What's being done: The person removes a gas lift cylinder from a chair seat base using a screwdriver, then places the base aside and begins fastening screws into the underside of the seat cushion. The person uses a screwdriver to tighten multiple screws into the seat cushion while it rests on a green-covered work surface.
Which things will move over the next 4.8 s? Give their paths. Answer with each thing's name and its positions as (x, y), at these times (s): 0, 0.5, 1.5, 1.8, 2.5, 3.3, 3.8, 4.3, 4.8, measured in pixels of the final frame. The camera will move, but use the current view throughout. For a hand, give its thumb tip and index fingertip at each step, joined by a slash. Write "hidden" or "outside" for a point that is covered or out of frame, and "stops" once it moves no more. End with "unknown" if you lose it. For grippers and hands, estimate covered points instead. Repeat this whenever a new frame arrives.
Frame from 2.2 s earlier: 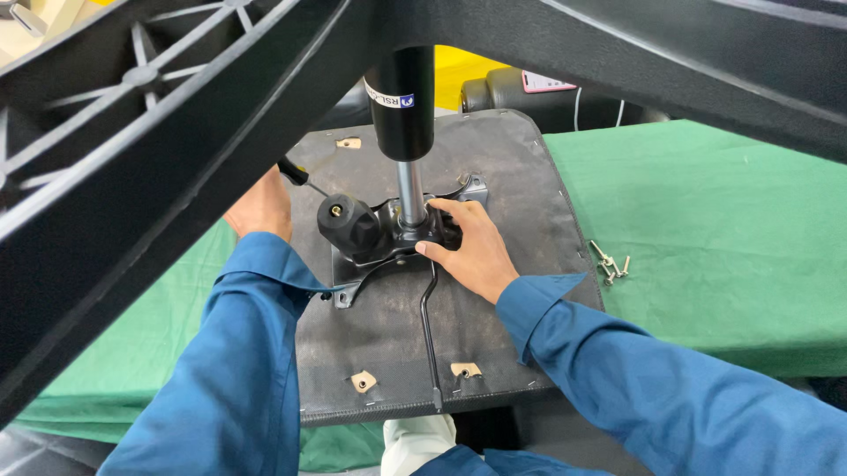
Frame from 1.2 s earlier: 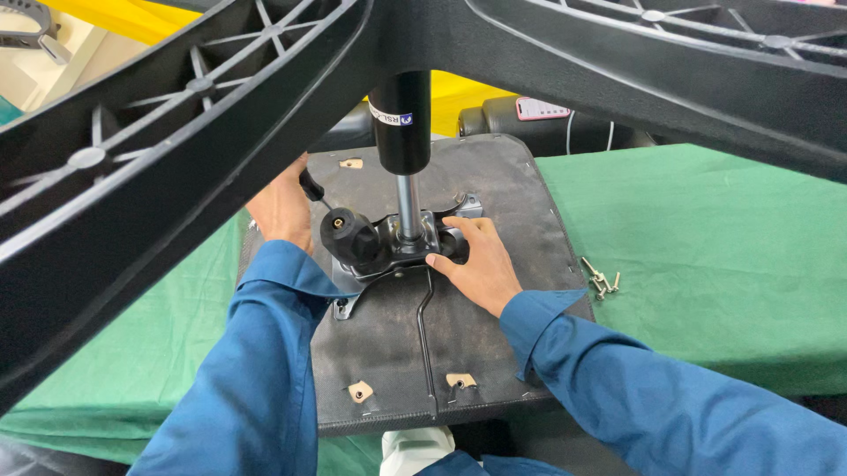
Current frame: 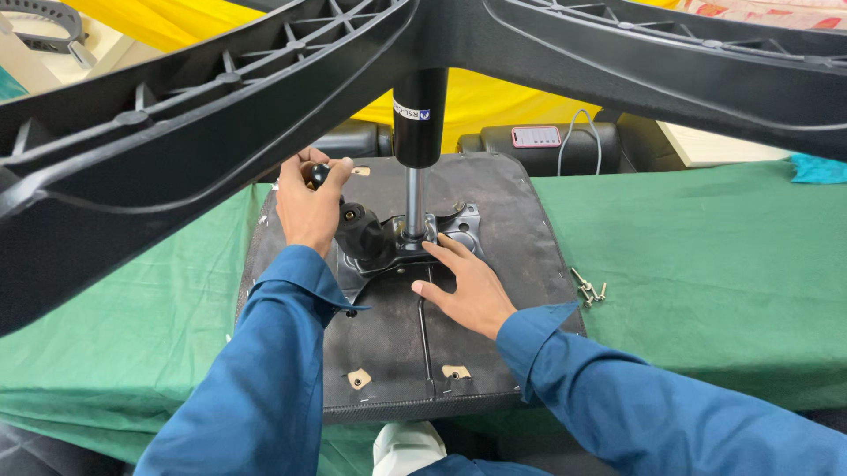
black-handled screwdriver: (322, 180) (344, 182) (338, 192) (332, 190) (340, 188) (343, 186) (339, 188) (329, 189) (332, 184)
left hand: (348, 160)/(324, 160) (354, 170)/(340, 167) (342, 170)/(321, 178) (337, 161)/(324, 160) (339, 164)/(335, 152) (343, 160)/(339, 153) (339, 158)/(333, 158) (348, 165)/(318, 170) (339, 171)/(329, 172)
right hand: (419, 289)/(429, 244) (410, 308)/(432, 242) stops

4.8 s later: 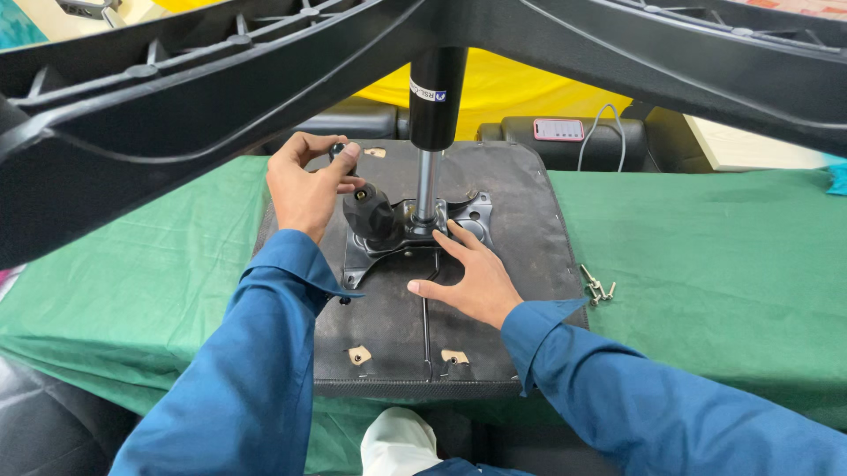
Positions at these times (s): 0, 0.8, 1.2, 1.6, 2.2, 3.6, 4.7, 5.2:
black-handled screwdriver: (343, 161) (347, 165) (351, 165) (318, 160) (438, 218) (532, 226) stops
left hand: (351, 149)/(341, 150) (343, 143)/(339, 149) (355, 143)/(334, 147) (232, 154)/(223, 151) (344, 189)/(365, 196) (358, 199)/(363, 194) (355, 198)/(353, 195) (358, 198)/(348, 199)
right hand: (414, 291)/(437, 234) (415, 292)/(437, 235) (416, 290)/(438, 234) (417, 294)/(439, 237) (426, 224)/(416, 212) (529, 249)/(540, 220) stops

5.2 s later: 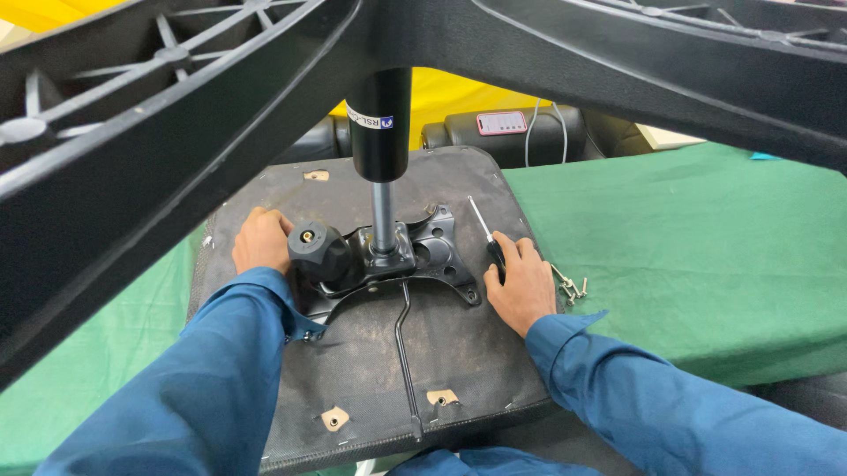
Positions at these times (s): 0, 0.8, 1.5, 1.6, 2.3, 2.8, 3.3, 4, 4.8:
black-handled screwdriver: (491, 242) (492, 241) (494, 240) (493, 239) (494, 242) (495, 247) (526, 261) (538, 265) (569, 258)
left hand: (302, 230)/(292, 232) (306, 230)/(292, 232) (311, 230)/(299, 223) (311, 230)/(295, 226) (308, 227)/(292, 222) (260, 226)/(254, 241) (256, 206)/(249, 219) (492, 253)/(487, 265) (425, 167)/(362, 141)
right hand: (494, 268)/(498, 233) (493, 267)/(498, 234) (493, 267)/(499, 233) (493, 267)/(498, 233) (493, 267)/(498, 233) (495, 271)/(500, 236) (495, 266)/(500, 260) (505, 271)/(491, 265) (547, 256)/(551, 256)

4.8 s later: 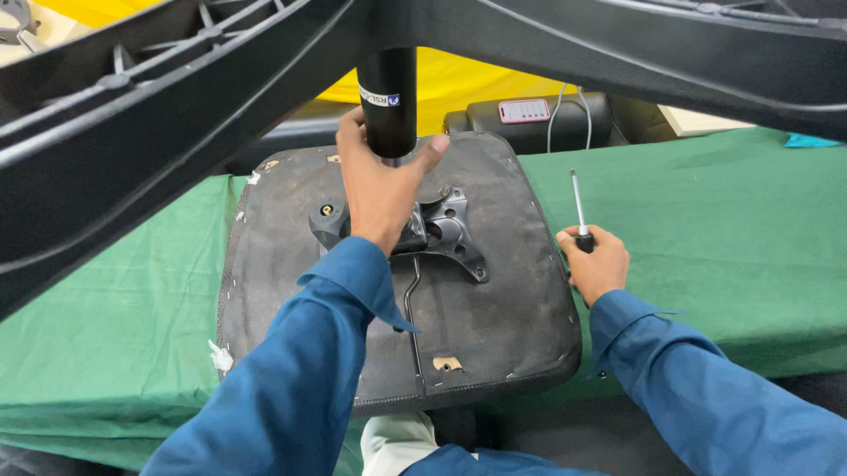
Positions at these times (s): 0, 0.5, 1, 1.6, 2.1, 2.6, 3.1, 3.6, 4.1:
black-handled screwdriver: (584, 238) (540, 229) (513, 221) (390, 240) (391, 244) (396, 250) (407, 258) stops
chair base with gas lift cylinder and mounting plate: (389, 108) (383, 86) (131, 61) outside (37, 236) (15, 211) outside outside outside
left hand: (442, 139)/(384, 115) (423, 120)/(403, 107) (213, 81)/(170, 68) (24, 174)/(14, 187) (71, 171)/(30, 173) (67, 173)/outside (100, 246)/(25, 252) (89, 225)/(12, 223) (24, 171)/outside
right hand: (561, 236)/(566, 236) (515, 228)/(517, 230) (498, 238)/(509, 207) (408, 284)/(395, 239) (402, 291)/(385, 248) (406, 296)/(389, 253) (409, 284)/(410, 245) (409, 290)/(409, 250) (409, 291)/(406, 259)

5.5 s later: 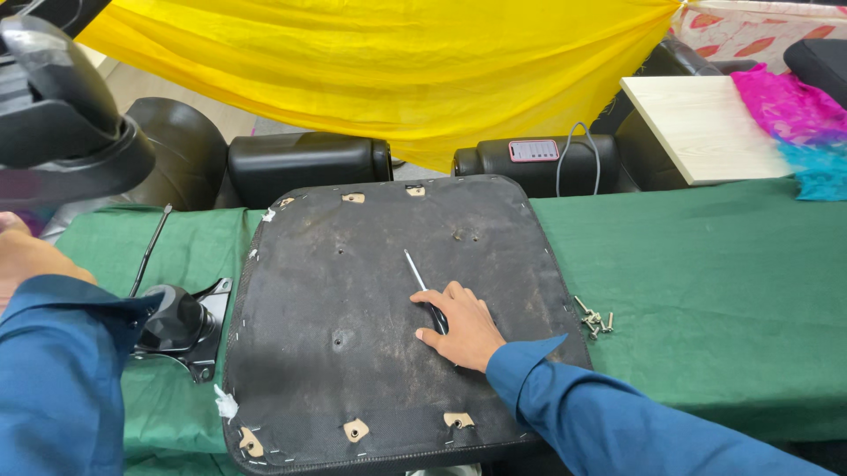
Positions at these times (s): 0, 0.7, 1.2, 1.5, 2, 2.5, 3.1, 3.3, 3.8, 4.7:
black-handled screwdriver: (427, 297) (438, 302) (503, 293) (500, 300) stops
chair base with gas lift cylinder and mounting plate: (20, 212) outside stops
left hand: (50, 243)/outside (229, 290)/(182, 280) (297, 317)/(231, 307) (286, 328)/(226, 310) (273, 338)/(243, 303) (277, 338)/(242, 301) (275, 339)/(219, 315) (308, 335)/(261, 279) (408, 369)/(377, 280) (407, 364)/(379, 284)
right hand: (420, 336)/(414, 301) (442, 325)/(435, 282) (511, 301)/(519, 271) (503, 322)/(526, 303) (508, 323)/(531, 310) (506, 325)/(530, 315) (498, 331)/(527, 304) (498, 333)/(529, 291) (597, 306)/(603, 293) (627, 303)/(626, 296)

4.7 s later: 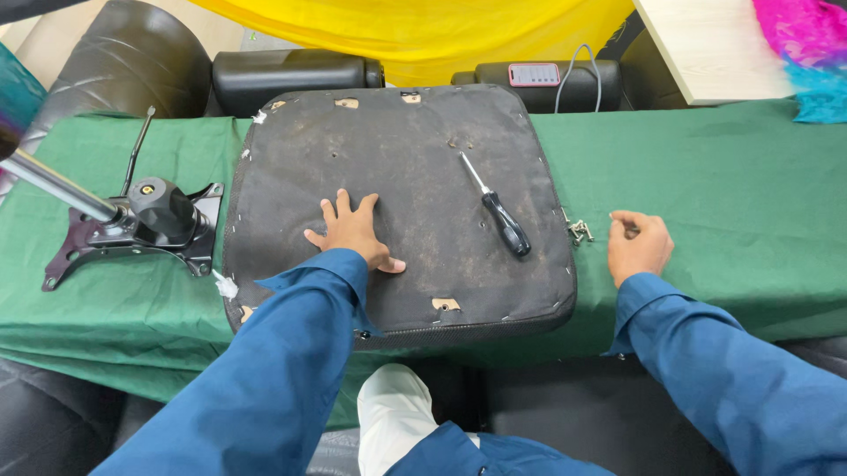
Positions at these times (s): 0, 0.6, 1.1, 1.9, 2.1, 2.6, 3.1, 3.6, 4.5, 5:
black-handled screwdriver: (490, 200) (490, 200) (490, 200) (490, 200) (490, 200) (492, 192) (553, 236) (531, 264) (475, 293) (471, 312)
left hand: (400, 271)/(373, 199) (431, 313)/(430, 220) (431, 314)/(428, 220) (449, 313)/(442, 298) (451, 312)/(443, 299) (449, 312)/(443, 299) (452, 310)/(440, 301) (450, 302)/(438, 296) (448, 298)/(440, 290) (447, 296)/(438, 290)
right hand: (612, 221)/(611, 214) (463, 289)/(456, 273) (454, 301)/(449, 285) (477, 244)/(487, 222) (498, 231)/(510, 197) (509, 212)/(518, 190) (576, 192)/(603, 159) (517, 245)/(544, 180) (473, 260)/(496, 191) (464, 280)/(477, 213)

